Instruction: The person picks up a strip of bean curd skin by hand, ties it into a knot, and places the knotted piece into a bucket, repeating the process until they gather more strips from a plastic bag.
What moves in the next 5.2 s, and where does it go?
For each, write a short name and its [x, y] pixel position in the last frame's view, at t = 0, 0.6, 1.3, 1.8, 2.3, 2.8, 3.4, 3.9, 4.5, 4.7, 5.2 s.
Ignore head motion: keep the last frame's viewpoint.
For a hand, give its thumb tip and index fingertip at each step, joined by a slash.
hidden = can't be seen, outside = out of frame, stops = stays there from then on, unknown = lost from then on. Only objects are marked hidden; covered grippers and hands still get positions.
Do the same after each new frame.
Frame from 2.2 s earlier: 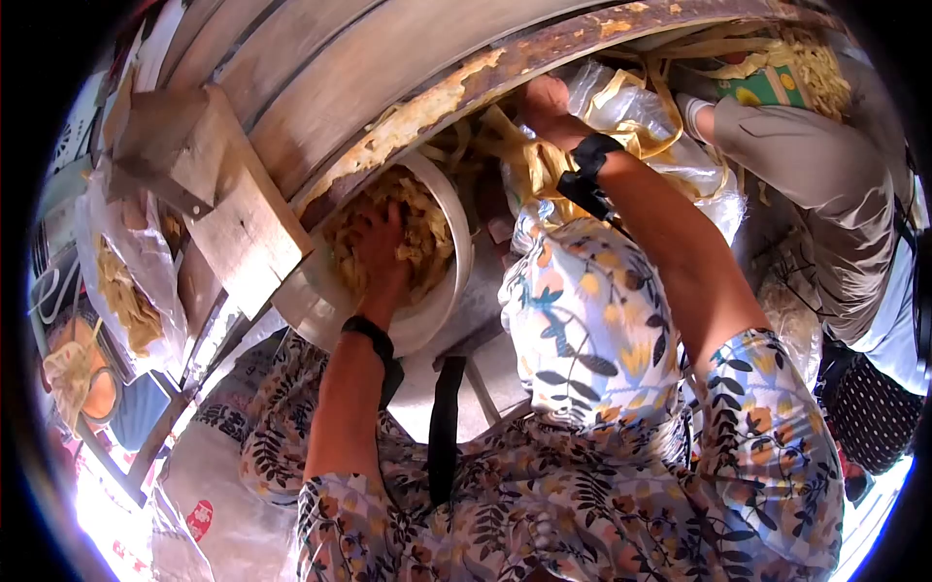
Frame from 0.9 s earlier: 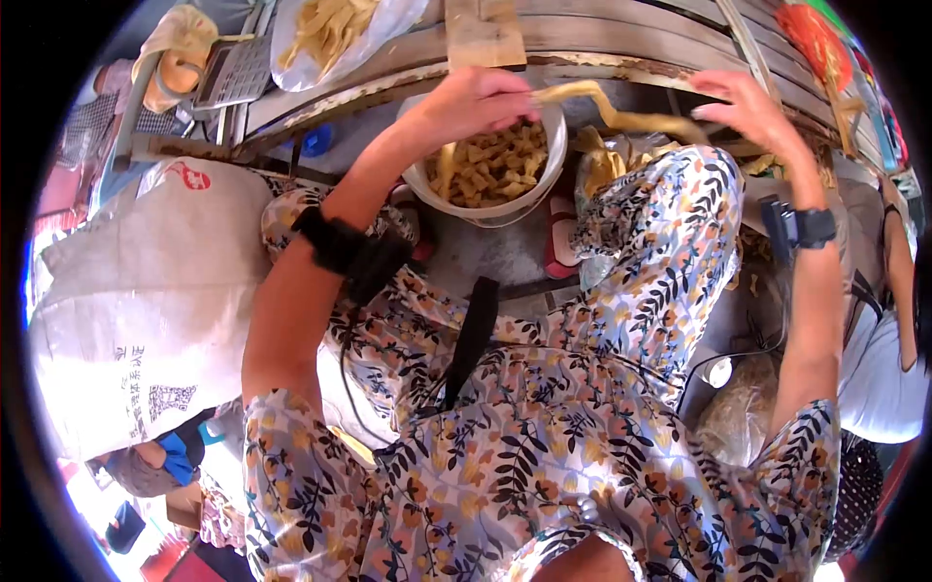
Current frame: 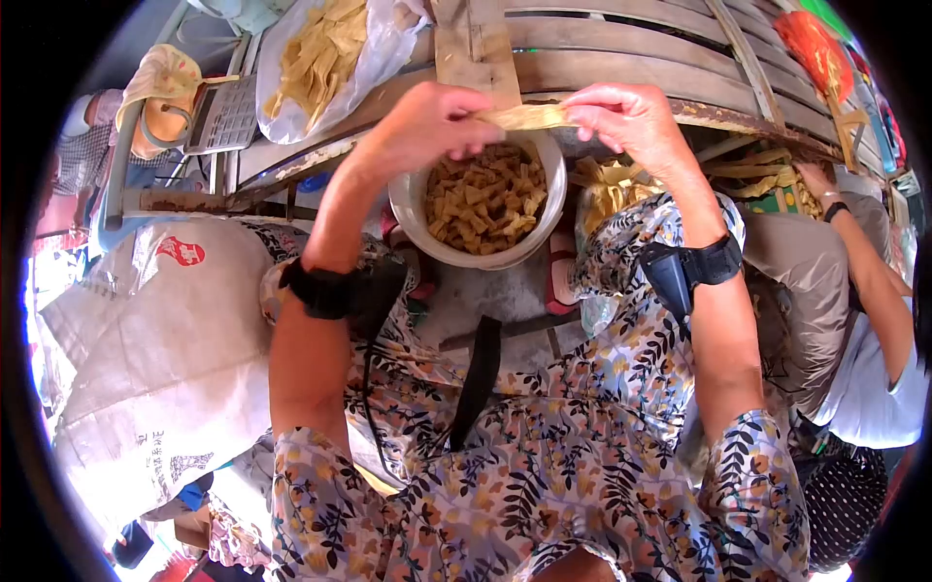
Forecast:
long yellow bean curd skin strip: [530, 116] [523, 115] [527, 39] [492, 47] [562, 91] [511, 80] [506, 73] [500, 48] [502, 76] [498, 80] [479, 20]
left hand: [494, 137]/[499, 130] [507, 116]/[505, 117] [471, 30]/[490, 75] [507, 64]/[514, 67] [538, 107]/[549, 102] [499, 79]/[501, 64] [489, 86]/[484, 76] [444, 23]/[428, 55] [490, 62]/[486, 64] [456, 56]/[444, 61] [444, 14]/[444, 16]
right hand: [572, 112]/[564, 111] [533, 131]/[529, 118] [512, 36]/[518, 35] [475, 34]/[479, 55] [562, 66]/[573, 88] [514, 68]/[520, 80] [520, 57]/[499, 66] [526, 73]/[526, 81] [519, 87]/[509, 86] [539, 89]/[535, 105] [500, 24]/[504, 35]

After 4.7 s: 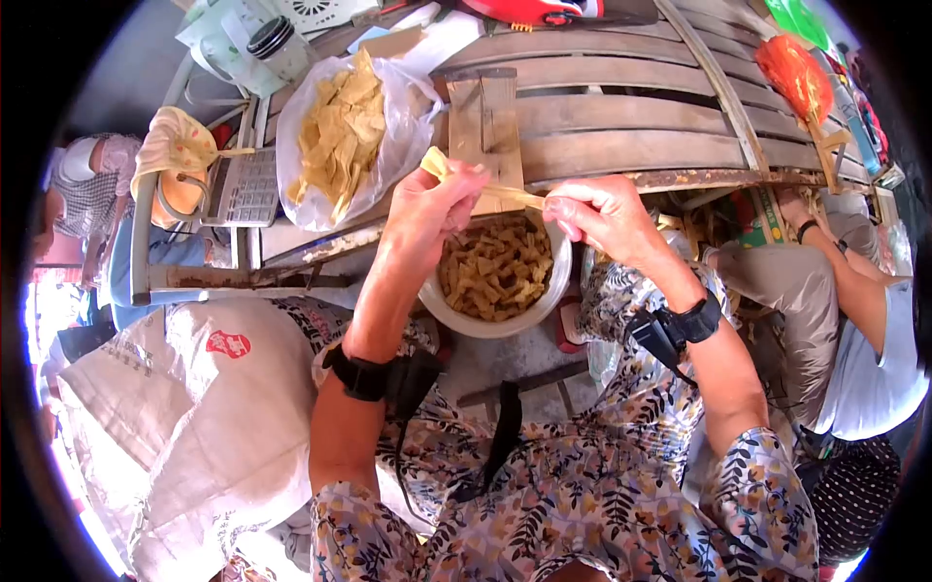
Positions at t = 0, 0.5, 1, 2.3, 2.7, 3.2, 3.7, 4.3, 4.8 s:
long yellow bean curd skin strip: [517, 196] [489, 111] [519, 167] [538, 227] [538, 220] [520, 195] [531, 194] [541, 221] [485, 115]
left hand: [479, 173]/[469, 176] [457, 106]/[455, 104] [497, 164]/[496, 201] [526, 231]/[523, 210] [542, 229]/[531, 208] [471, 171]/[463, 206] [539, 242]/[546, 178] [512, 194]/[513, 204] [449, 106]/[453, 112]
right hand: [553, 205]/[548, 217] [509, 117]/[513, 126] [522, 154]/[520, 167] [551, 209]/[538, 219] [547, 201]/[528, 209] [550, 214]/[545, 218] [560, 196]/[551, 189] [571, 229]/[564, 238] [502, 114]/[513, 119]

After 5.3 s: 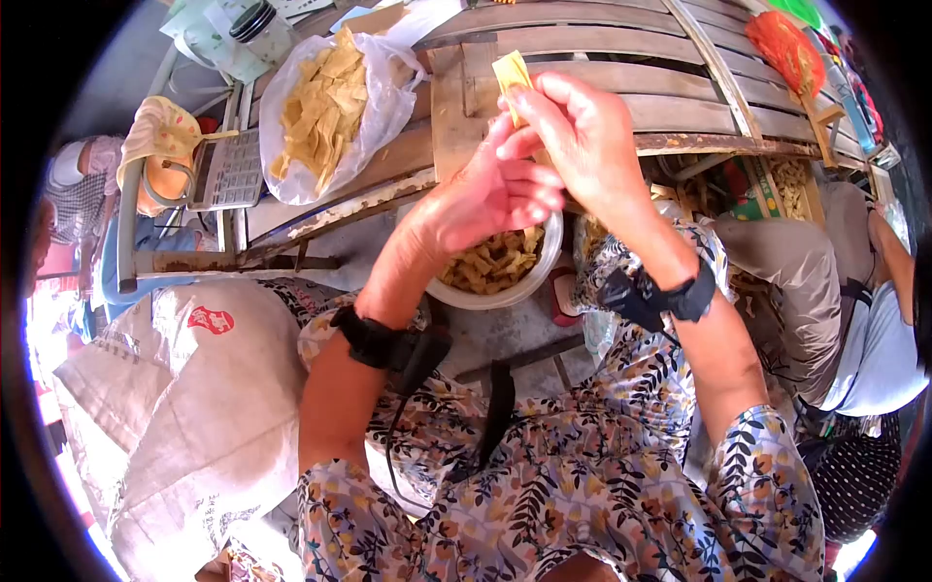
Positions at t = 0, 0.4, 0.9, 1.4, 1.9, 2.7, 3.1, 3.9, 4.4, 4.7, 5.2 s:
long yellow bean curd skin strip: [515, 87] [563, 163] [531, 185] [537, 181] [517, 157] [493, 133] [556, 152] [569, 149] [543, 219] [535, 195] [530, 180]
left hand: [506, 110]/[559, 164] [575, 187]/[581, 184] [514, 175]/[525, 162] [522, 179]/[513, 158] [469, 126]/[451, 169] [461, 116]/[455, 120] [440, 78]/[435, 85] [570, 159]/[580, 163] [518, 178]/[530, 163] [508, 169]/[512, 157] [509, 167]/[510, 154]
right hand: [516, 93]/[515, 117] [562, 140]/[558, 151] [545, 178]/[532, 181] [552, 163]/[537, 173] [557, 177]/[546, 180] [536, 148]/[529, 155] [487, 81]/[492, 85] [577, 113]/[567, 120] [544, 172]/[538, 186] [530, 175]/[522, 167] [542, 175]/[526, 172]

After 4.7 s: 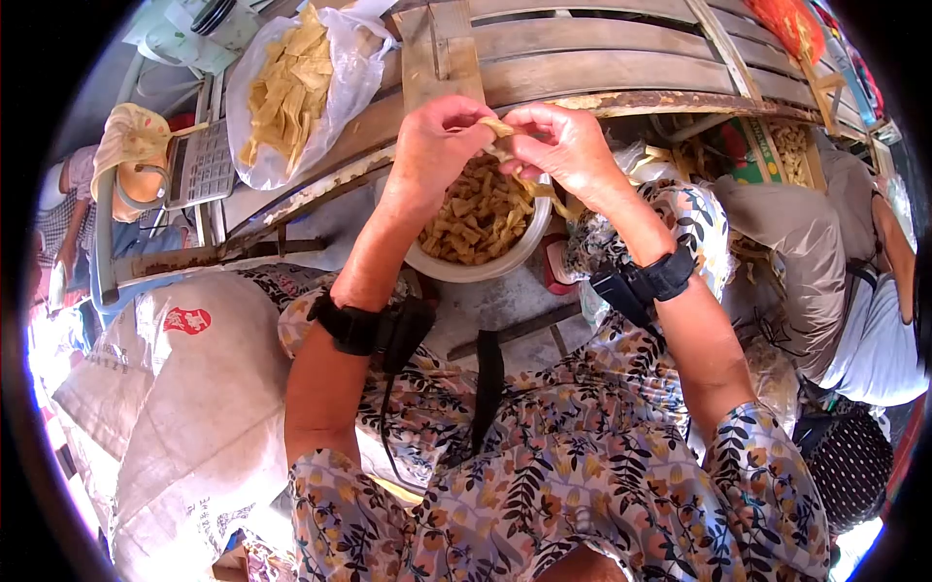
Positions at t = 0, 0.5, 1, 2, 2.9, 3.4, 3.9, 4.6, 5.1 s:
long yellow bean curd skin strip: [517, 157] [510, 142] [501, 116] [546, 100] [410, 68] [516, 147] [499, 137] [509, 145] [498, 122]
left hand: [485, 131]/[490, 118] [487, 130]/[487, 115] [466, 86]/[445, 127] [398, 41]/[407, 40] [472, 91]/[526, 114] [481, 151]/[502, 139] [486, 130]/[493, 116] [508, 159]/[492, 153] [422, 83]/[414, 118]
right hand: [509, 135]/[501, 128] [523, 135]/[506, 133] [519, 136]/[516, 133] [476, 46]/[473, 52] [427, 107]/[424, 114] [521, 133]/[527, 154] [507, 139]/[505, 138] [510, 128]/[516, 131] [531, 145]/[524, 145]

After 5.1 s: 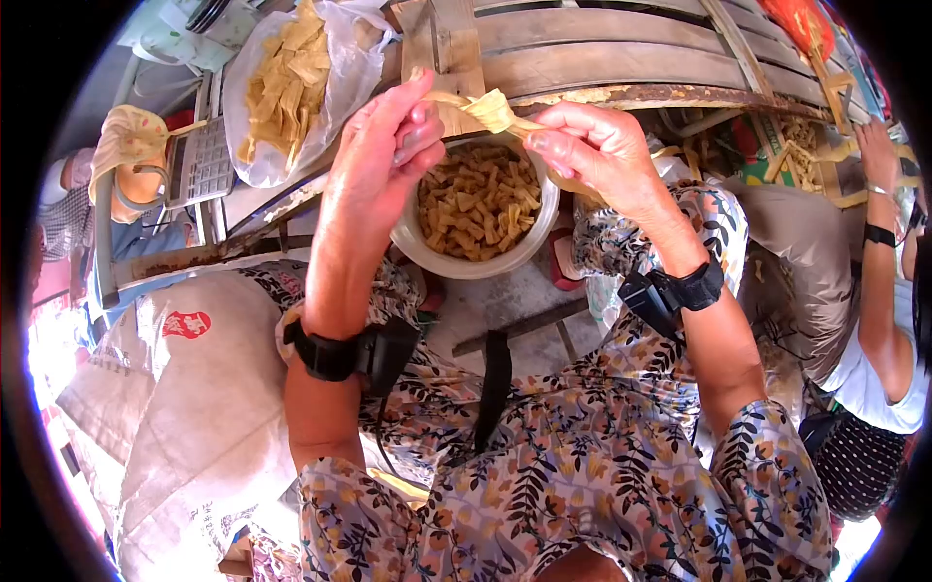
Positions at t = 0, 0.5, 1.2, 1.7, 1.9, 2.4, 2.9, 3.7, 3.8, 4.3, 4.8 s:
long yellow bean curd skin strip: [502, 116] [498, 138] [564, 108] [384, 29] [533, 113] [532, 162] [522, 143] [510, 107] [480, 122] [555, 106] [570, 117]
left hand: [421, 76]/[413, 113] [475, 113]/[465, 115] [399, 49]/[397, 58] [457, 63]/[522, 78] [533, 107]/[554, 117] [505, 131]/[515, 120] [494, 137]/[487, 117] [486, 113]/[492, 115] [512, 122]/[515, 119] [400, 41]/[401, 45] [421, 57]/[418, 77]
right hand: [538, 141]/[530, 140] [526, 148]/[523, 160] [494, 35]/[502, 43] [423, 56]/[422, 80] [536, 57]/[528, 79] [537, 136]/[526, 146] [537, 126]/[517, 131] [542, 133]/[531, 127] [526, 145]/[512, 138] [483, 47]/[485, 62] [506, 40]/[514, 53]

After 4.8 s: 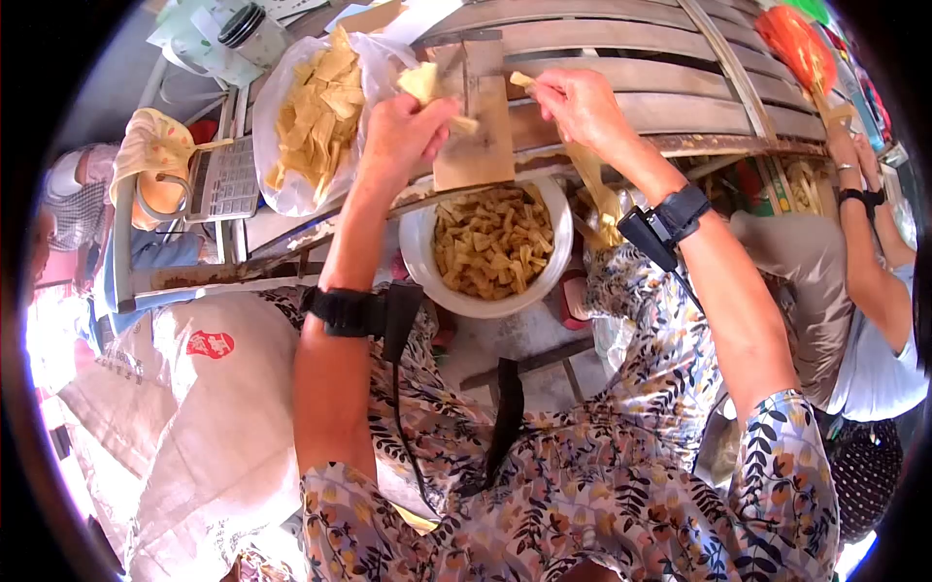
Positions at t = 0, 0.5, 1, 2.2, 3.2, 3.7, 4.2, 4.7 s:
long yellow bean curd skin strip: [587, 167] [360, 119] [543, 202] [533, 160] [570, 154] [580, 162] [510, 125] [554, 187]
left hand: [453, 104]/[449, 123] [474, 129]/[519, 150] [521, 181]/[538, 167] [484, 133]/[483, 155] [449, 84]/[444, 85] [444, 93]/[439, 109] [509, 131]/[550, 155] [527, 194]/[545, 185]
right hand: [532, 91]/[537, 103] [398, 142]/[387, 160] [554, 178]/[546, 198] [539, 176]/[540, 178] [509, 89]/[511, 100] [521, 93]/[525, 106] [525, 143]/[518, 162] [562, 184]/[557, 201]

